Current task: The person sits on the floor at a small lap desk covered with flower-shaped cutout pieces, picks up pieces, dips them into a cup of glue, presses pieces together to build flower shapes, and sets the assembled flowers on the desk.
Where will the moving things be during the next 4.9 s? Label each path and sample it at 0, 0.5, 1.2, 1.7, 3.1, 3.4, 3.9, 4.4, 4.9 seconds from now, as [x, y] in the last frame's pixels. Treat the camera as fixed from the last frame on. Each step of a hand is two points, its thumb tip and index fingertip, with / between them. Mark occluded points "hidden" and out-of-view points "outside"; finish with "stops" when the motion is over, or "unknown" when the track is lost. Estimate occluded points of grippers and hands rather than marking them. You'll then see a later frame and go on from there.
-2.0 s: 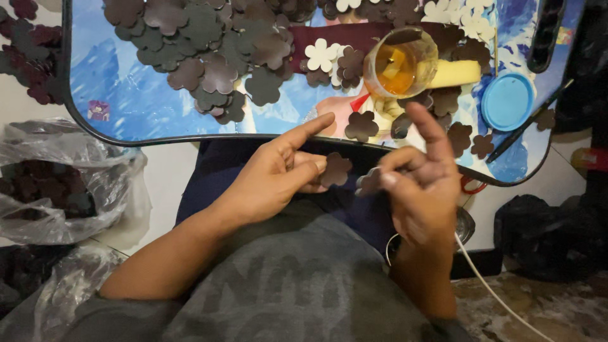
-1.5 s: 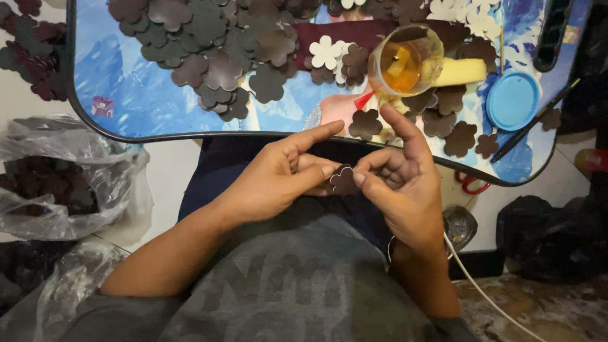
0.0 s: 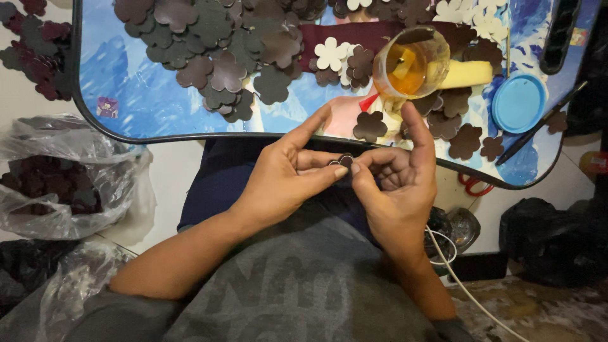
large brown flower cutout: [343, 168] [345, 168] [344, 170] [354, 166] [355, 176] [362, 185] [317, 44] hidden hidden
small brown-and-white flower cutout: [344, 168] [347, 168] [344, 170] [354, 166] [356, 176] [363, 185] [317, 44] hidden hidden
small brown-and-white flower cutout: [330, 53] [330, 53] [330, 53] [330, 53] [330, 53] [330, 53] [333, 73] [337, 93] [340, 113]
left hand: [337, 172]/[327, 109] [335, 169]/[324, 108] [334, 169]/[325, 109] [336, 176]/[334, 116] [348, 181]/[343, 114] [354, 195]/[355, 121] [312, 56]/outside [332, 65]/[332, 38] [335, 118]/[340, 94]
right hand: [356, 166]/[412, 109] [368, 171]/[405, 116] [357, 174]/[396, 115] [368, 169]/[408, 112] [368, 188]/[412, 125] [372, 190]/[416, 126] [381, 183]/[416, 128] [414, 181]/[417, 140] [418, 183]/[399, 153]

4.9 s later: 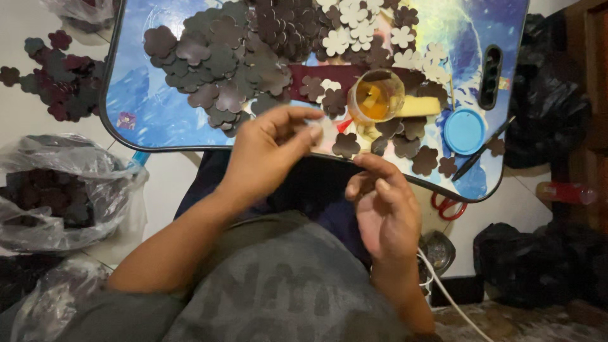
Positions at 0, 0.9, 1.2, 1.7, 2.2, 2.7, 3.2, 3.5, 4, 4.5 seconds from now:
small brown-and-white flower cutout: [321, 131] [329, 168] [323, 167] [322, 169] [326, 180] [317, 168] [316, 165] [315, 160] [318, 168] [318, 171]
left hand: [315, 130]/[320, 114] [315, 168]/[317, 121] [312, 167]/[311, 116] [310, 165]/[311, 120] [313, 174]/[320, 132] [307, 164]/[311, 127] [304, 162]/[309, 127] [302, 157]/[303, 121] [307, 165]/[309, 123] [306, 164]/[302, 118]
right hand: [382, 184]/[366, 160] [341, 189]/[333, 169] [342, 185]/[333, 167] [388, 182]/[416, 160] [351, 173]/[376, 145] [355, 113]/[374, 100] [358, 125]/[383, 115] [345, 140]/[373, 129] [334, 186]/[322, 169] [333, 186]/[320, 168]

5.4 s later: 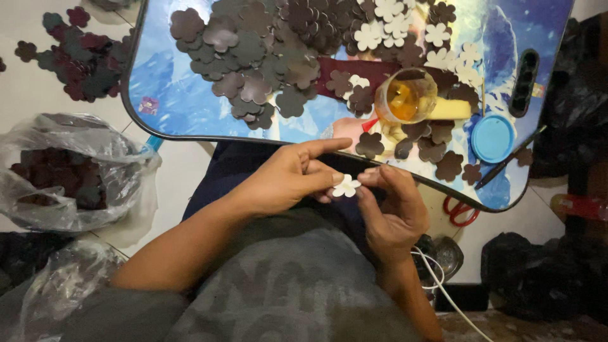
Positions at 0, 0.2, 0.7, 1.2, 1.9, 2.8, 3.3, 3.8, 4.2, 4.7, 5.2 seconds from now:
small brown-and-white flower cutout: [346, 185] [353, 180] [352, 178] [342, 176] [337, 178] [337, 181] [372, 186] [356, 180] [352, 180] [350, 179] [343, 175]
large brown flower cutout: hidden hidden hidden hidden hidden [232, 64] [339, 161] [353, 177] [350, 177] [348, 178] [342, 174]
left hand: [339, 177]/[350, 142] [325, 153]/[330, 125] [247, 82]/[237, 66] [258, 93]/[247, 80] [227, 54]/[213, 28] [241, 62]/[228, 53] [325, 153]/[336, 129] [336, 173]/[345, 143] [334, 172]/[343, 143] [331, 165]/[338, 140] [338, 174]/[330, 132]
right hand: [359, 190]/[386, 166] [365, 189]/[390, 164] [364, 185]/[386, 160] [354, 184]/[373, 160] [350, 185]/[368, 159] [349, 187]/[367, 161] [386, 192]/[407, 158] [373, 185]/[392, 153] [367, 183]/[390, 151] [364, 182]/[388, 148] [368, 180]/[393, 147]

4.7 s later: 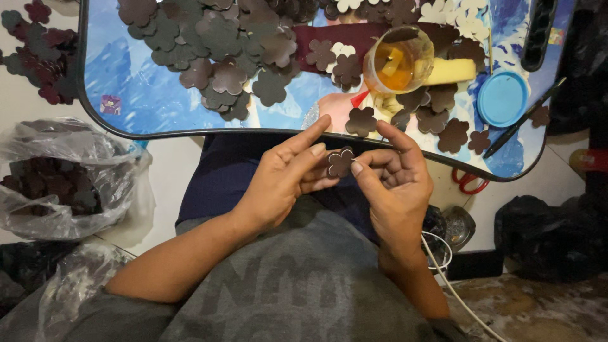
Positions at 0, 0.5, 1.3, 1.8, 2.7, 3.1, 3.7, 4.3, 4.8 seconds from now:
small brown-and-white flower cutout: [341, 162] [334, 158] [340, 165] [339, 164] [333, 159] [334, 160] [339, 163] [342, 164] outside
large brown flower cutout: [339, 161] [333, 157] [339, 164] [338, 164] [333, 159] [333, 160] [339, 163] [341, 164] outside
left hand: [318, 150]/[326, 120] [327, 159]/[316, 111] [332, 166]/[321, 115] [332, 168]/[319, 108] [326, 161]/[310, 105] [328, 163]/[309, 106] [327, 161]/[318, 111] [335, 173]/[331, 117] [369, 12]/outside
right hand: [357, 165]/[381, 124] [361, 162]/[387, 122] [354, 167]/[374, 125] [354, 164]/[374, 123] [357, 171]/[369, 126] [354, 172]/[368, 126] [351, 166]/[372, 123] [354, 166]/[378, 122] [385, 156]/[406, 116]

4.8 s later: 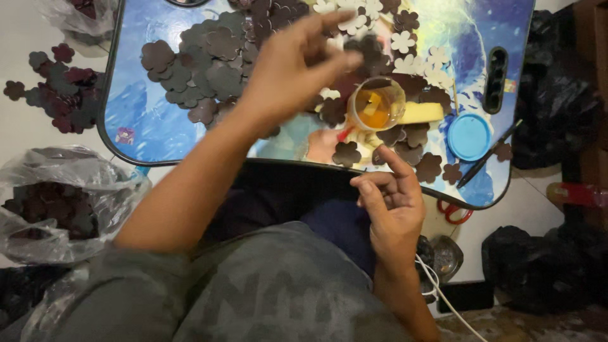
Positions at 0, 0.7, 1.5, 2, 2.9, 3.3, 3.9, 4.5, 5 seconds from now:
small brown-and-white flower cutout: [310, 97] [310, 97] [313, 100] [315, 102] [336, 155] [334, 156] [327, 158] [321, 191] [318, 186]
left hand: [348, 68]/[344, 22] [282, 1]/outside [336, 122]/[336, 99] [311, 98]/[314, 82] [322, 148]/[328, 110] [320, 149]/[321, 103] [316, 146]/[312, 102] [312, 177]/[324, 147] [226, 121]/[219, 112]
right hand: [365, 184]/[383, 150] [381, 163]/[403, 138] [346, 119]/[377, 105] [346, 118]/[378, 102] [355, 179]/[348, 160] [350, 180]/[339, 159] [351, 194]/[341, 179] [336, 196]/[357, 162] [329, 195]/[346, 162]

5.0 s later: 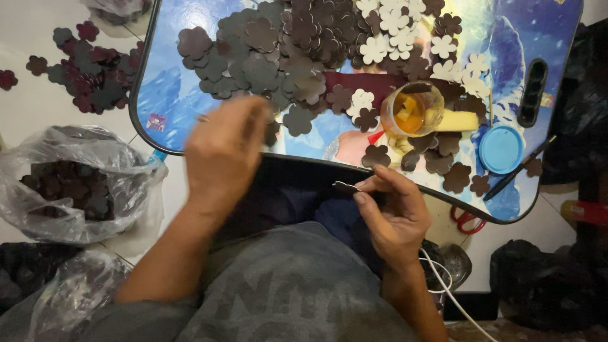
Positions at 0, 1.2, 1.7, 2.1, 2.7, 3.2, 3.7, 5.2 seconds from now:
small brown-and-white flower cutout: [346, 188] [345, 185] [340, 184] [340, 187] [335, 189] [335, 188] [343, 186] [360, 178]
large brown flower cutout: [194, 43] [194, 43] [194, 43] [194, 43] [194, 43] [199, 41] [327, 139] [344, 171]
left hand: [264, 116]/[258, 106] [317, 141]/[313, 135] [306, 127]/[302, 114] [279, 89]/[284, 76] [194, 44]/[176, 19] [179, 41]/[173, 23] [326, 131]/[328, 114] [330, 158]/[341, 138]
right hand: [358, 198]/[379, 167] [356, 195]/[380, 163] [351, 195]/[372, 162] [351, 196]/[370, 164] [346, 197]/[363, 167] [346, 197]/[363, 166] [352, 196]/[373, 164] [379, 183]/[407, 139]

